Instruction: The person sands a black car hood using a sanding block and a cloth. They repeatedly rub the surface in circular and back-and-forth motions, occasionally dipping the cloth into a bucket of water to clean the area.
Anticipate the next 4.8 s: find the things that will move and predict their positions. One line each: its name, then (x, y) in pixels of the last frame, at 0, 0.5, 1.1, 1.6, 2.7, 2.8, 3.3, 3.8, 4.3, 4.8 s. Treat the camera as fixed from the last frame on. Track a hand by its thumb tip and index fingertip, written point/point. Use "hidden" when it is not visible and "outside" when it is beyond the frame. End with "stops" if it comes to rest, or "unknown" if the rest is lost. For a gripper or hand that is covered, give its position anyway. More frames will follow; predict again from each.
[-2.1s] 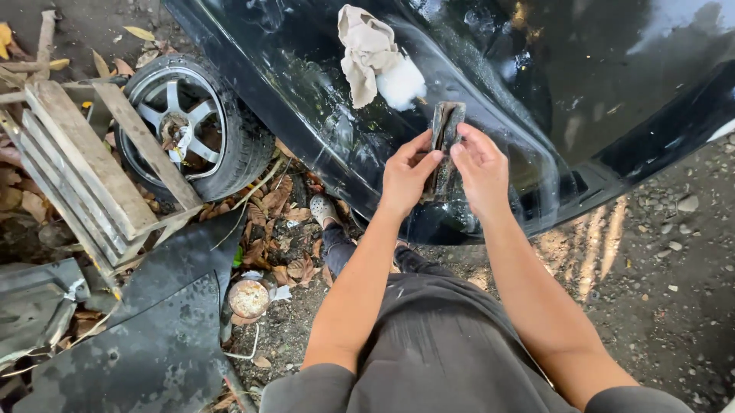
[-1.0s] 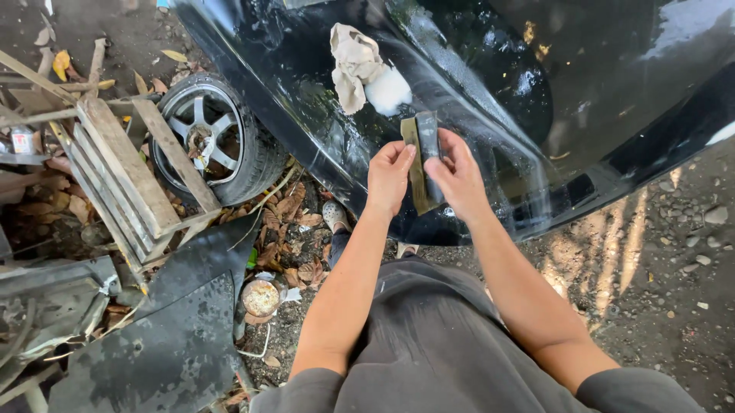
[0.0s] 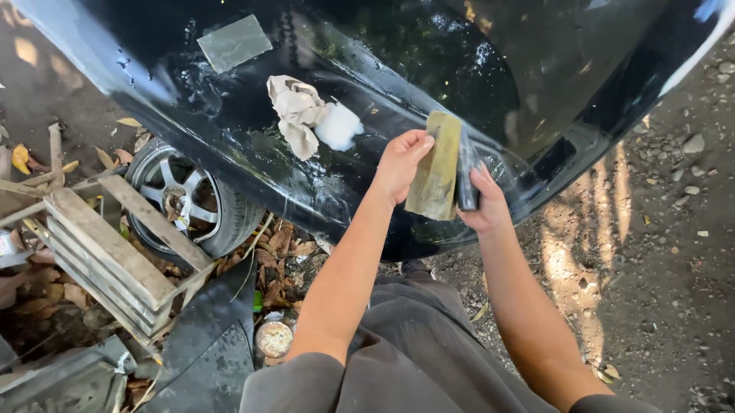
dark sanding block wrapped in sandpaper: (467, 172) (500, 172) (446, 149) (291, 175) (288, 139) (303, 146) (277, 118) (290, 132) (318, 168) (260, 127)
yellow sandpaper sheet: (435, 166) (455, 100) (498, 69) stops
crumpled beige cloth: (295, 112) (295, 112) (295, 112) (295, 112) (378, 96) (386, 101) (412, 41) (404, 38) (405, 35) (404, 43)
left hand: (426, 136)/(432, 139) (443, 84)/(447, 83) (426, 153)/(424, 147) (304, 165)/(283, 160) (299, 148)/(277, 122) (305, 156)/(287, 128) (300, 135)/(278, 112) (308, 148)/(285, 125) (320, 168)/(299, 144) (289, 148)/(266, 122)
right hand: (473, 170)/(466, 150) (506, 175)/(500, 159) (443, 161)/(451, 133) (321, 194)/(308, 163) (372, 119)/(371, 93) (376, 124)/(375, 96) (395, 59)/(401, 35) (387, 56)/(392, 26) (391, 57)/(393, 25) (391, 61)/(392, 29)

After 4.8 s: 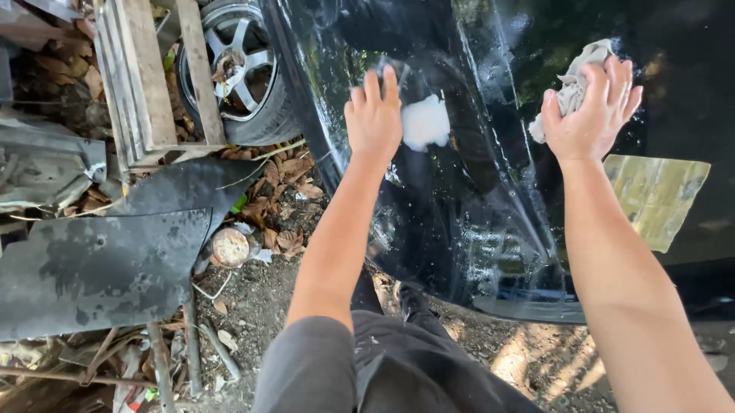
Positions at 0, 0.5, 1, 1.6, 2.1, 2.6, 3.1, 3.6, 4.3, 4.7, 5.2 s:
dark sanding block wrapped in sandpaper: (386, 80) (410, 131) (411, 138) (423, 113) (432, 136) (421, 73) (449, 144) (432, 121) (427, 149) (420, 121) (404, 73)
crumpled beige cloth: (575, 87) (579, 84) (576, 79) (580, 76) (580, 73) (584, 80) (589, 78) (585, 81) (588, 77) stops
left hand: (398, 118)/(394, 80) (414, 143)/(414, 109) (422, 148)/(420, 113) (427, 125)/(428, 87) (436, 145)/(439, 112) (429, 115)/(433, 74) (444, 157)/(451, 117) (435, 153)/(447, 116) (418, 148)/(418, 112) (423, 134)/(425, 100) (414, 104)/(408, 68)
right hand: (555, 101)/(584, 70) (559, 96)/(590, 67) (556, 87)/(592, 57) (558, 88)/(592, 63) (558, 87)/(593, 62) (565, 94)/(597, 65) (569, 94)/(600, 64) (566, 96)/(597, 68) (570, 94)/(600, 64) stops

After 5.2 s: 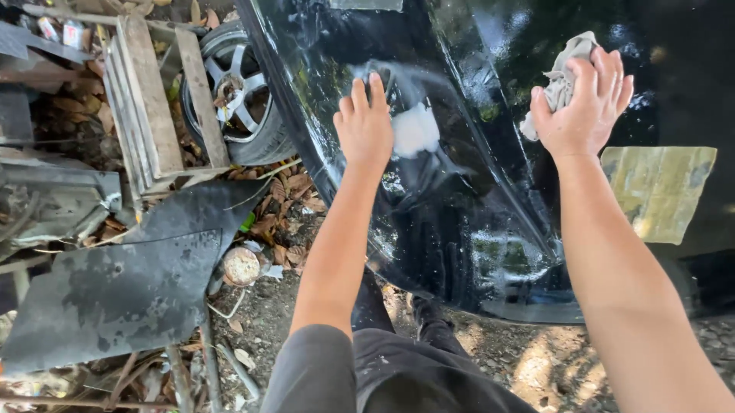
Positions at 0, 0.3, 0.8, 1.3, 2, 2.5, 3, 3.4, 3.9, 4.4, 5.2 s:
dark sanding block wrapped in sandpaper: (373, 88) (379, 101) (374, 103) (414, 158) (421, 147) (403, 114) (429, 133) (409, 114) (397, 124) (401, 56) (397, 66)
crumpled beige cloth: (563, 81) (564, 81) (565, 79) (568, 77) (569, 79) (573, 80) (561, 75) (557, 32) stops
left hand: (386, 117)/(377, 83) (393, 131)/(392, 96) (394, 134)/(388, 101) (413, 171)/(417, 137) (421, 155)/(423, 120) (419, 144)/(416, 111) (450, 159)/(420, 125) (374, 145)/(368, 120) (373, 143)/(359, 117) stops
right hand: (543, 101)/(569, 70) (544, 101)/(570, 69) (545, 100)/(571, 69) (549, 97)/(575, 67) (546, 94)/(577, 64) (552, 97)/(579, 68) (533, 84)/(578, 48) (411, 141)/(418, 107) (398, 131)/(399, 100) (403, 84)/(406, 50) (398, 93)/(401, 63)

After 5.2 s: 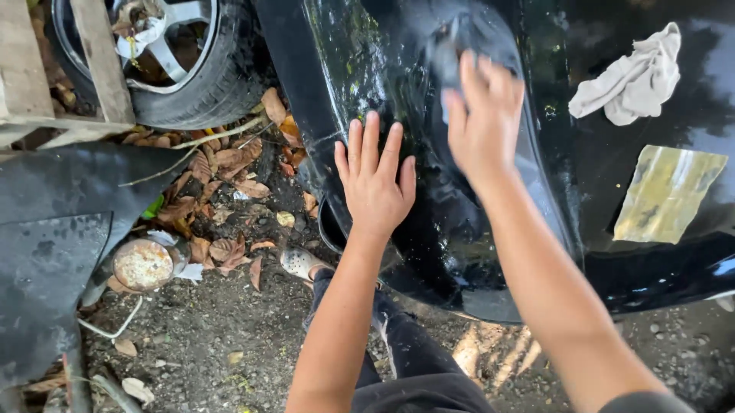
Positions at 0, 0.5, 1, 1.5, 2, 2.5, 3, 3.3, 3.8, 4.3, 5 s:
dark sanding block wrapped in sandpaper: (457, 69) (447, 130) (472, 61) (484, 67) (448, 128) (472, 56) (458, 77) (474, 37) (453, 123) (446, 104) (450, 124)
right hand: (450, 102)/(465, 67) (442, 153)/(456, 118) (449, 97)/(479, 57) (464, 103)/(491, 61) (447, 135)/(466, 96) (459, 91)/(480, 51) (447, 98)/(475, 57) (453, 85)/(478, 43) (449, 142)/(464, 99) (437, 133)/(456, 90) (445, 142)/(464, 100)

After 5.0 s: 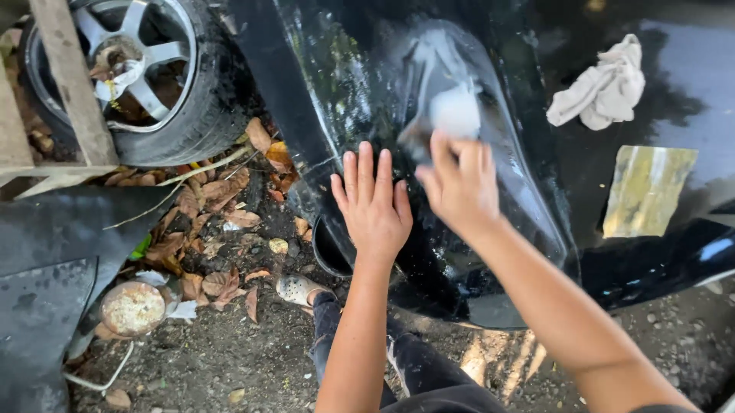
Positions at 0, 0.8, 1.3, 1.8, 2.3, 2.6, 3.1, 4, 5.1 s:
dark sanding block wrapped in sandpaper: (424, 143) (441, 97) (440, 77) (427, 134) (437, 75) (427, 114) (425, 66) (422, 136) (441, 117)
left hand: (399, 178)/(381, 148) (397, 177)/(382, 147) (380, 140)/(373, 112) (415, 13)/outside (413, 20)/outside (409, 19)/outside (405, 21)/outside (407, 15)/outside (401, 17)/outside
right hand: (420, 160)/(435, 121) (427, 134)/(446, 96) (422, 129)/(445, 89) (422, 144)/(450, 105) (422, 108)/(449, 69) (414, 136)/(437, 100) (410, 110)/(435, 72) (413, 151)/(437, 115) (428, 140)/(454, 105)

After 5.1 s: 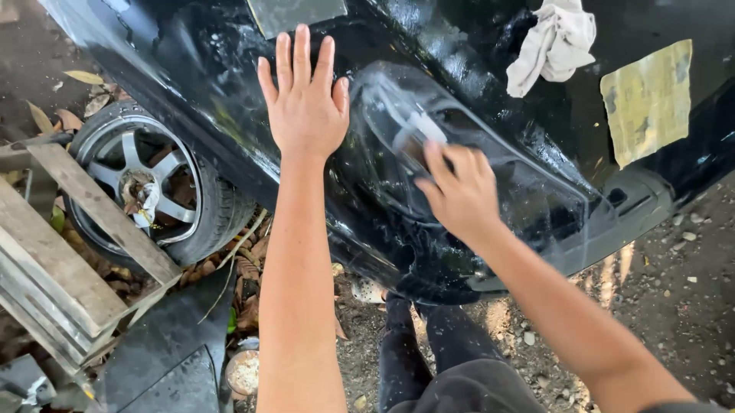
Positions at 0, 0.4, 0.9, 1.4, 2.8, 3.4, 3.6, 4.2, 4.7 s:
dark sanding block wrapped in sandpaper: (419, 153) (449, 166) (452, 161) (423, 134) (377, 130) (380, 161) (374, 150) (352, 122) (377, 156)
left hand: (343, 76)/(329, 32) (342, 77)/(327, 34) (345, 76)/(329, 35) (343, 78)/(326, 35) (321, 78)/(312, 65) (319, 83)/(302, 50) (314, 74)/(308, 53) (321, 77)/(298, 46) (314, 73)/(296, 45)
right hand: (417, 177)/(426, 138) (428, 183)/(443, 146) (433, 180)/(450, 144) (420, 162)/(429, 123) (378, 156)/(376, 114) (384, 185)/(378, 149) (380, 173)/(373, 133) (362, 158)/(357, 117) (374, 174)/(376, 131)

